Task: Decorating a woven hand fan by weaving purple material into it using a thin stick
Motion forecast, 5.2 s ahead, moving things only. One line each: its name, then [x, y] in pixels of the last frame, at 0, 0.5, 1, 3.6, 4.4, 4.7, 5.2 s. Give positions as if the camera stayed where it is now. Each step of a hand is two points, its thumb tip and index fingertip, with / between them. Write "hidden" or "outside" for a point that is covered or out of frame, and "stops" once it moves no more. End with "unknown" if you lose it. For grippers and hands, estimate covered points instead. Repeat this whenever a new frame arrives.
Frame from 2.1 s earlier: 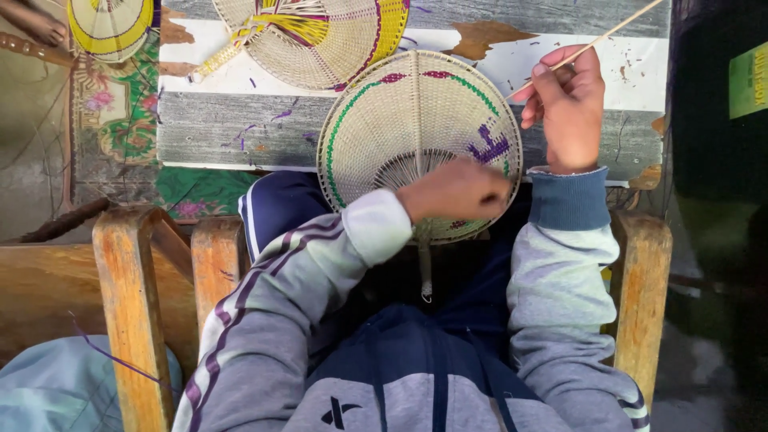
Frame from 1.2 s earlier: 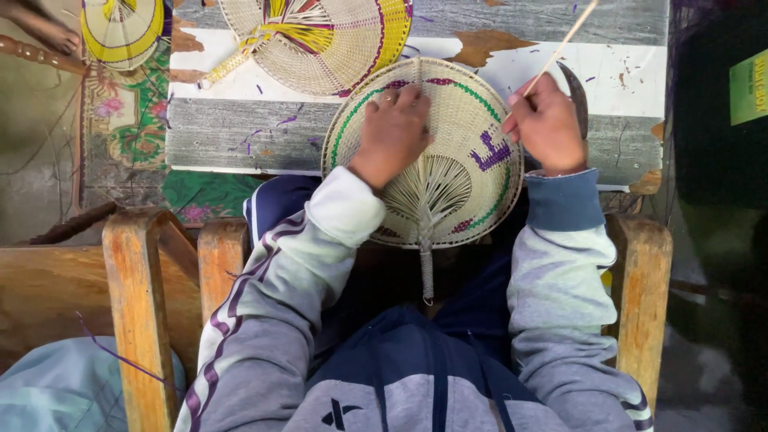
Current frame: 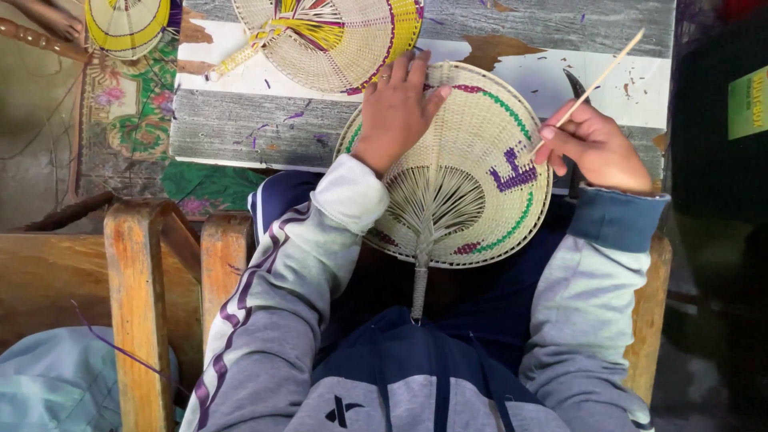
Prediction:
round woven fan with green and purple pattern: [437, 164] [438, 160] [415, 127] [414, 142] stops
thin wooden stick: [586, 95] [586, 92] [559, 60] hidden hidden hidden hidden
left hand: [448, 89]/[423, 53] [420, 63]/[408, 66] [476, 150]/[469, 74] [484, 173]/[468, 116] stops
right hand: [544, 133]/[545, 132] [538, 127]/[540, 128] [513, 82]/[517, 83] unknown

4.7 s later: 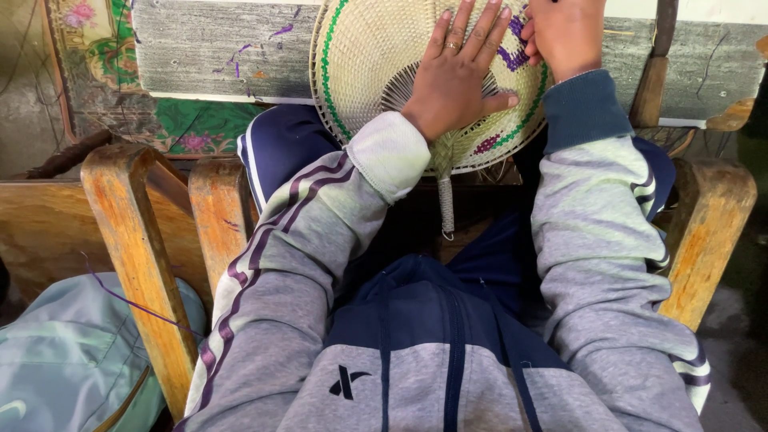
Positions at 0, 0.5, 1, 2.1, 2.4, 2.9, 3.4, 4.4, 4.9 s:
left hand: [521, 100]/[507, 15] [522, 100]/[507, 16] [531, 49]/[515, 7] [473, 204]/[482, 200] [499, 156]/[505, 127] [483, 89]/[509, 36] [480, 87]/[510, 37] [484, 85]/[509, 38] [478, 87]/[507, 38]
right hand: outside/[529, 15] outside/[528, 20] outside/[534, 1] outside/[530, 17] outside/[525, 17] outside/[537, 22] outside/[533, 23] outside/[525, 25] outside/[525, 21]

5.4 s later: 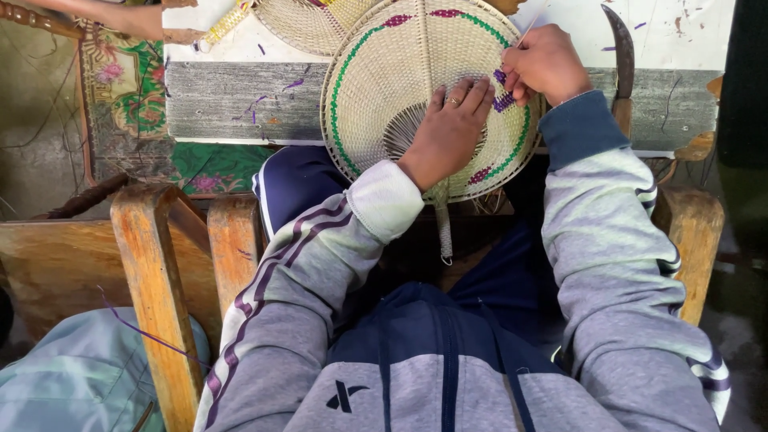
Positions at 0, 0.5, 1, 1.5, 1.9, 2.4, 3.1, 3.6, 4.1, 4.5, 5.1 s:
thin wooden stick: [529, 26] [525, 29] [524, 29] [515, 25] hidden hidden hidden outside outside outside [561, 3]
left hand: [469, 127]/[493, 86] [470, 128]/[493, 86] [468, 127]/[492, 86] [470, 129]/[493, 85] [492, 83]/[493, 65] [496, 73]/[494, 74] [497, 176]/[498, 176] [510, 51]/[506, 63] [501, 52]/[495, 59] [500, 61]/[498, 66] [485, 95]/[485, 79]
right hand: [504, 55]/[507, 72] [503, 57]/[507, 72] [497, 54]/[505, 76] [499, 69]/[506, 79] [498, 68]/[499, 77] [537, 24]/[529, 42] [549, 12]/[538, 27] [509, 27]/[504, 40] [511, 32]/[516, 36] [515, 40]/[519, 47] [503, 47]/[509, 56]

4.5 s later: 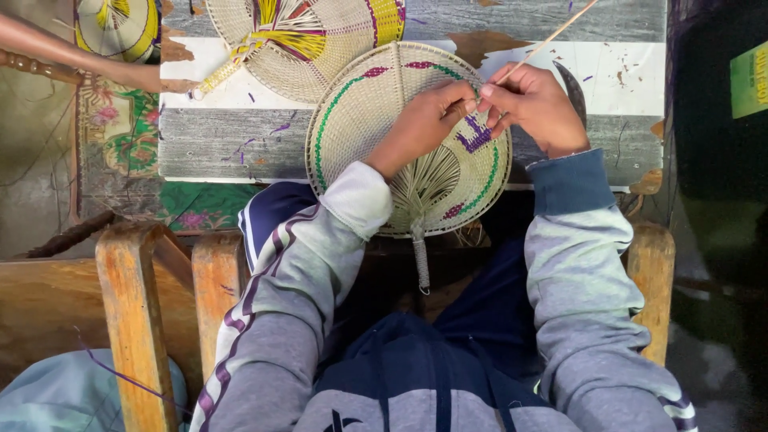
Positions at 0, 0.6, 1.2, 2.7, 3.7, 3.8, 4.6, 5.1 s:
thin wooden stick: [539, 47] [521, 58] [502, 53] [508, 54] [505, 55] [506, 56] [517, 58] [517, 59]
left hand: [470, 107]/[468, 111] [460, 135]/[460, 121] [456, 139]/[453, 119] [455, 137]/[453, 117] [460, 134]/[456, 116] [465, 127]/[457, 116] [465, 120]/[457, 118] [462, 119]/[454, 115]
right hand: [482, 88]/[486, 94] [473, 94]/[480, 102] [469, 96]/[471, 105] [476, 101]/[475, 115] [472, 105]/[473, 116] [472, 106]/[472, 117] [470, 107]/[470, 112] [471, 105]/[470, 109]

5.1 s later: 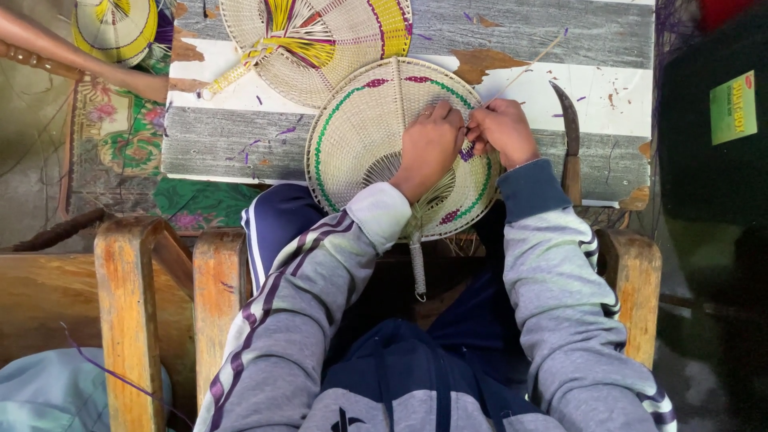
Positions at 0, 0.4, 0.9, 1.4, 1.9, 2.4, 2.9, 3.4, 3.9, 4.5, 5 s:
thin wooden stick: [516, 78] [535, 58] [526, 68] [523, 70] [523, 73] [535, 68] [531, 68] [529, 70] hidden hidden hidden
left hand: [463, 132]/[455, 128] [456, 126]/[456, 123] [453, 123]/[457, 121] [451, 123]/[456, 119] [453, 104]/[446, 102] [485, 251]/[481, 245] [474, 257]/[477, 249] [482, 255]/[481, 244] [469, 182]/[469, 138] stops
right hand: [471, 119]/[470, 123] [494, 109]/[490, 119] [491, 115]/[489, 126] [489, 115]/[489, 125] [491, 115]/[492, 126] [501, 104]/[502, 115] [501, 103]/[502, 117] [500, 103]/[500, 116] [493, 103]/[481, 113] [483, 115]/[481, 115] [481, 115]/[483, 117]

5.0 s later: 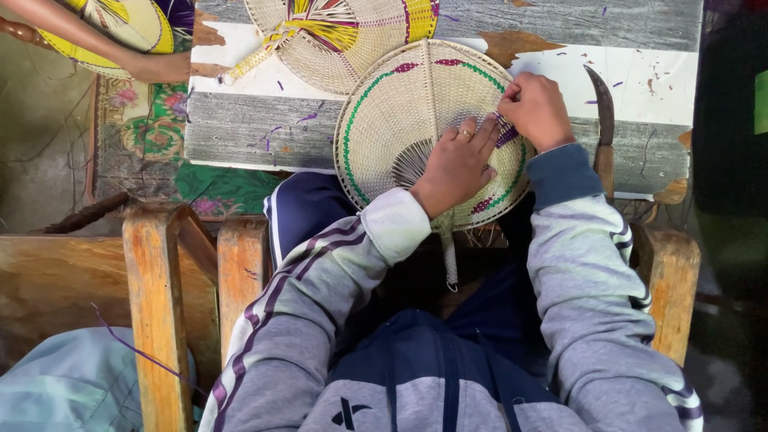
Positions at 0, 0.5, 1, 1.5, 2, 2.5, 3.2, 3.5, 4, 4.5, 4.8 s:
thin wooden stick: hidden [570, 25] [542, 26] [560, 65] [560, 65] [560, 67] [565, 58] [562, 59] [554, 55] [552, 53] [582, 42]
right hand: [507, 101]/[508, 103] [564, 53]/[578, 59] [554, 71]/[556, 69] [522, 99]/[527, 99] [523, 92]/[522, 95] [522, 89]/[519, 91] [524, 87]/[522, 92] [520, 88]/[517, 91] [519, 88]/[518, 90] [519, 87]/[518, 91] [535, 72]/[531, 72]

